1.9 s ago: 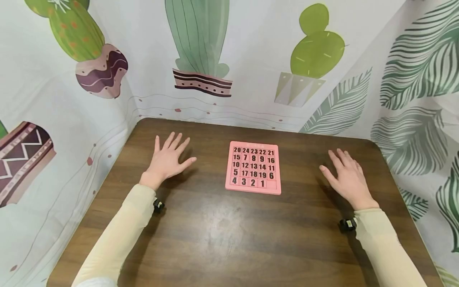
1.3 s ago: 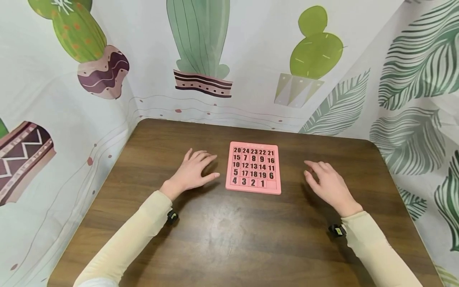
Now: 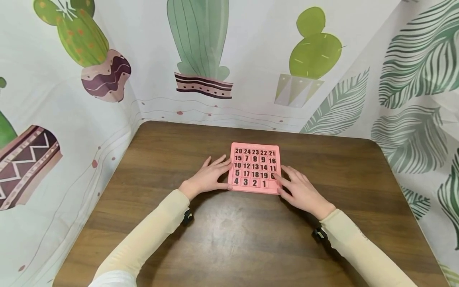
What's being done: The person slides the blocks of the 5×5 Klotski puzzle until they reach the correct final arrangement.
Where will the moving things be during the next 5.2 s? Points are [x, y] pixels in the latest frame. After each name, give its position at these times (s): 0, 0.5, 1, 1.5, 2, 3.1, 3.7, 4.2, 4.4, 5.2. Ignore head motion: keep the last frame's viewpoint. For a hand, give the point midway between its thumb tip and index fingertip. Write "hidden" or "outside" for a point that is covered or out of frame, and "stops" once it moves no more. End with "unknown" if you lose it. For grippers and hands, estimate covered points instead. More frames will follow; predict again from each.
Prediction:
pink tile number 6: [273, 176] [273, 184] stops
pink tile number 11: [273, 168] [273, 168] [273, 169] [272, 171] [273, 177] stops
right hand: [277, 183] [278, 190] [279, 177] [278, 179] [279, 182] [279, 178] [278, 160] [277, 164] [277, 167] [268, 161]

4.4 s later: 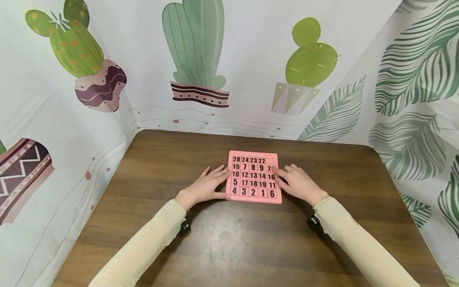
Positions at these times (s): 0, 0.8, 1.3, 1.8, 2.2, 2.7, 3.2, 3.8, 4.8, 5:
right hand: [275, 175] [266, 168] [275, 170] [274, 169] [258, 167] [265, 168] [264, 167] [249, 167] [257, 168] [252, 166]

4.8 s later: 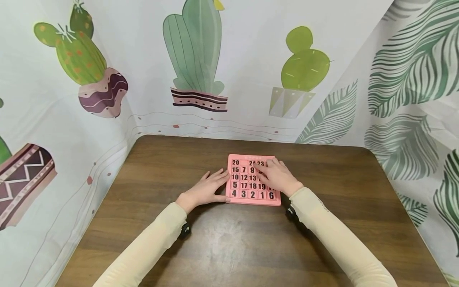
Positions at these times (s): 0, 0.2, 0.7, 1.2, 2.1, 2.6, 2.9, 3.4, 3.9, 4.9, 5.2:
right hand: [256, 170] [251, 168] [241, 169] [246, 169] [242, 175] [241, 175] [240, 175] [240, 171] [239, 169] [240, 181] [241, 177]

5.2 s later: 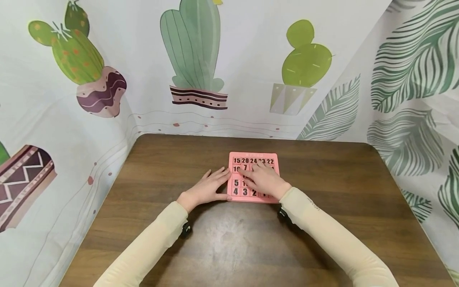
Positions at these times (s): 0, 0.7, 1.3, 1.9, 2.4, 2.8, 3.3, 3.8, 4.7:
right hand: [242, 176] [242, 179] [243, 192] [243, 187] [242, 182] [242, 190] [240, 201] [241, 194] [248, 198]

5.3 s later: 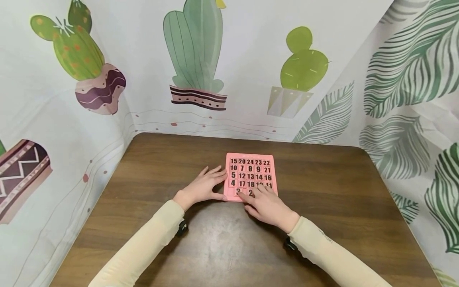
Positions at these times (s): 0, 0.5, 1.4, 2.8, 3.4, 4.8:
pink tile number 2: [251, 193] [251, 193] [251, 193] [241, 192] stops
right hand: [243, 201] [236, 201] [258, 199] [246, 200] [264, 199] [260, 201]

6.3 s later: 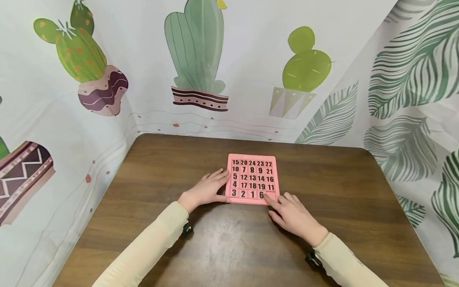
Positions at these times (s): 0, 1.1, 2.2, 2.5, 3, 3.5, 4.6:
right hand: [268, 205] [276, 201] [275, 200] [275, 201] [275, 187] [275, 189] [275, 193]

